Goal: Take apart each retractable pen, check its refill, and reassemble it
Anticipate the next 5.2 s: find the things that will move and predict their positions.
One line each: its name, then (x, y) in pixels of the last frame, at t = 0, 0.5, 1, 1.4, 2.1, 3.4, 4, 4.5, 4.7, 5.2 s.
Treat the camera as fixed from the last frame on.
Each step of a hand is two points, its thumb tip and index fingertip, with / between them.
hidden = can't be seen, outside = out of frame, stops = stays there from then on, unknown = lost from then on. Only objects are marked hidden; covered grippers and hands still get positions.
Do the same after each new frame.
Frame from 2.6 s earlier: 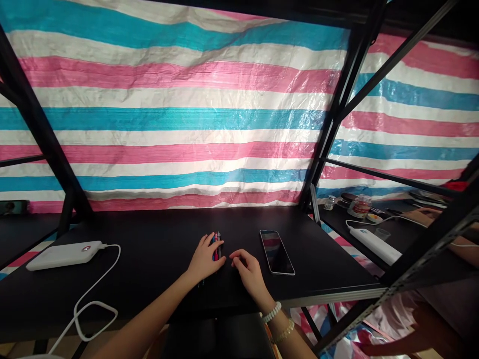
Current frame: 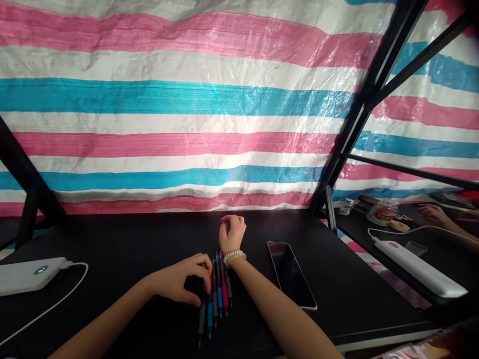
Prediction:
clear pen with gray grip: (202, 314) (202, 314) (208, 255) (210, 262) (206, 271) (211, 269) (213, 254) (216, 256) (215, 255) (213, 249)
left hand: (204, 307)/(208, 296) (206, 278)/(209, 285) (194, 249)/(200, 249) (201, 254)/(205, 252) (196, 264)/(197, 277) (198, 272)/(203, 274) (204, 252)/(203, 264) (204, 251)/(211, 250) (204, 249)/(208, 253) (202, 246)/(206, 244)
right hand: (226, 224)/(221, 222) (232, 224)/(228, 224) (212, 255)/(211, 268) (219, 262)/(210, 264) (220, 262)/(219, 269) (225, 272)/(218, 274) (223, 249)/(218, 254) (217, 241)/(226, 264) (217, 244)/(225, 261) (222, 235)/(229, 259)

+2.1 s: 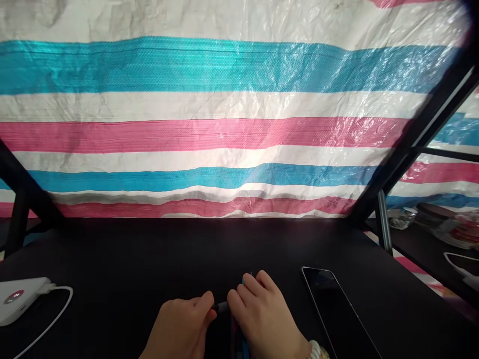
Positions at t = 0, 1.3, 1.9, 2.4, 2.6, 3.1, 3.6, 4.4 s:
clear pen with gray grip: (219, 307) (227, 303) (230, 285) (235, 292) (233, 290) (230, 282) (226, 276) (226, 275)
left hand: (208, 304)/(208, 325) (209, 312)/(217, 317) (218, 285)/(217, 304) (219, 291)/(228, 287) (219, 288)/(225, 292) (216, 282)/(221, 277) (216, 282)/(220, 274) (216, 279)/(218, 273)
right hand: (240, 298)/(239, 313) (247, 314)/(237, 315) (245, 284)/(237, 291) (238, 276)/(251, 310) (237, 280)/(248, 306) (245, 267)/(255, 303) (244, 273)/(249, 289) (246, 268)/(248, 288)

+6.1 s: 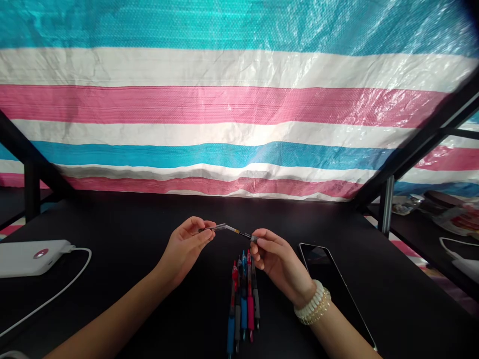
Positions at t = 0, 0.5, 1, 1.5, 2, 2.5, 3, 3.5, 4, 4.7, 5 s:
clear pen with gray grip: (227, 228) (246, 222) (247, 223) (247, 226) (235, 233) (229, 242) (224, 243) (222, 245) (221, 238) stops
left hand: (213, 230)/(203, 228) (212, 227)/(204, 234) (211, 226)/(203, 237) (211, 225)/(208, 238) (209, 223)/(207, 238) (214, 228)/(207, 242) (220, 237)/(214, 242) (226, 248)/(225, 243) (218, 239)/(222, 235) (221, 242)/(226, 235) (219, 240)/(225, 232)
right hand: (257, 239)/(255, 235) (265, 231)/(265, 233) (268, 232)/(266, 229) (270, 229)/(267, 229) (268, 231)/(267, 231) (252, 242)/(258, 242) (243, 253)/(246, 249) (244, 251)/(241, 257) (249, 246)/(246, 236) (251, 243)/(252, 259) (246, 246)/(246, 238)

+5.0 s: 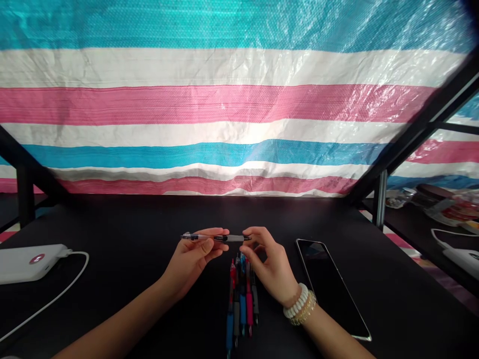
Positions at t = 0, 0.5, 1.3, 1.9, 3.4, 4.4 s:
clear pen with gray grip: (218, 237) (219, 243) (220, 247) (215, 245) (210, 250) (211, 253)
left hand: (216, 239)/(222, 231) (218, 240)/(223, 236) (218, 244)/(221, 244) (219, 243)/(221, 244) (218, 248)/(217, 251) (215, 240)/(207, 212)
right hand: (244, 244)/(243, 236) (248, 246)/(246, 249) (243, 251)/(250, 271) (243, 248)/(243, 262) (236, 247)/(250, 273) (230, 267)/(240, 289)

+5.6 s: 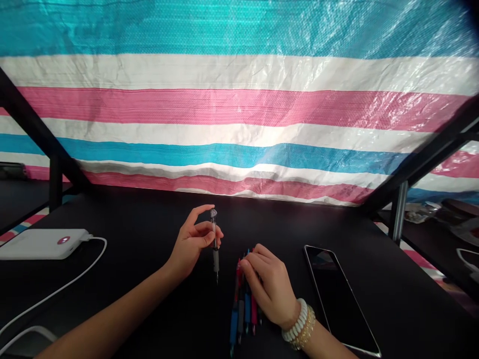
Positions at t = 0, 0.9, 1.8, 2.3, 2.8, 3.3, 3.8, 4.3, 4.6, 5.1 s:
clear pen with gray grip: (215, 245) (205, 243) (187, 248) (183, 244) stops
red pen with blue grip: (235, 308) (235, 308) (235, 308) (235, 308) (237, 280) (229, 247) (227, 253) (226, 262) (229, 249) (230, 248)
left hand: (219, 234)/(214, 209) (212, 230)/(212, 207) (185, 235)/(192, 220) (220, 264)/(232, 267) (228, 266)/(235, 276) (229, 249)/(233, 243) (221, 249)/(223, 260) (218, 261)/(216, 276) (221, 247)/(224, 255) (224, 245)/(228, 248)
right hand: (245, 259)/(254, 283) (247, 257)/(259, 279) (246, 256)/(258, 278) (255, 244)/(254, 264) (262, 236)/(257, 255) (244, 252)/(244, 261) (243, 255)/(247, 267) (243, 258)/(244, 270) (241, 251)/(241, 248) (250, 242)/(257, 264)

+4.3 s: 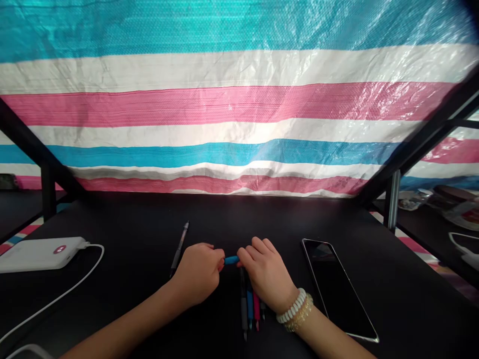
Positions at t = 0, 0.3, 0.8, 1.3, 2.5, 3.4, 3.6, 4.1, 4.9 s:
red pen with blue grip: (225, 261) (226, 248) (228, 247) (225, 249) (228, 247) (229, 243) (227, 242) (226, 241) (222, 233)
left hand: (217, 260)/(215, 275) (219, 246)/(223, 254) (222, 244)/(226, 247) (216, 247)/(224, 252) (226, 250)/(230, 244) (225, 243)/(229, 234) (226, 243)/(220, 240) (226, 243)/(223, 241) (213, 224)/(202, 208)
right hand: (242, 256)/(243, 267) (239, 249)/(240, 246) (247, 240)/(255, 261) (246, 245)/(244, 259) (245, 239)/(251, 259) (250, 235)/(253, 249) (249, 238)/(251, 241) (250, 239)/(249, 251) (246, 253)/(243, 248)

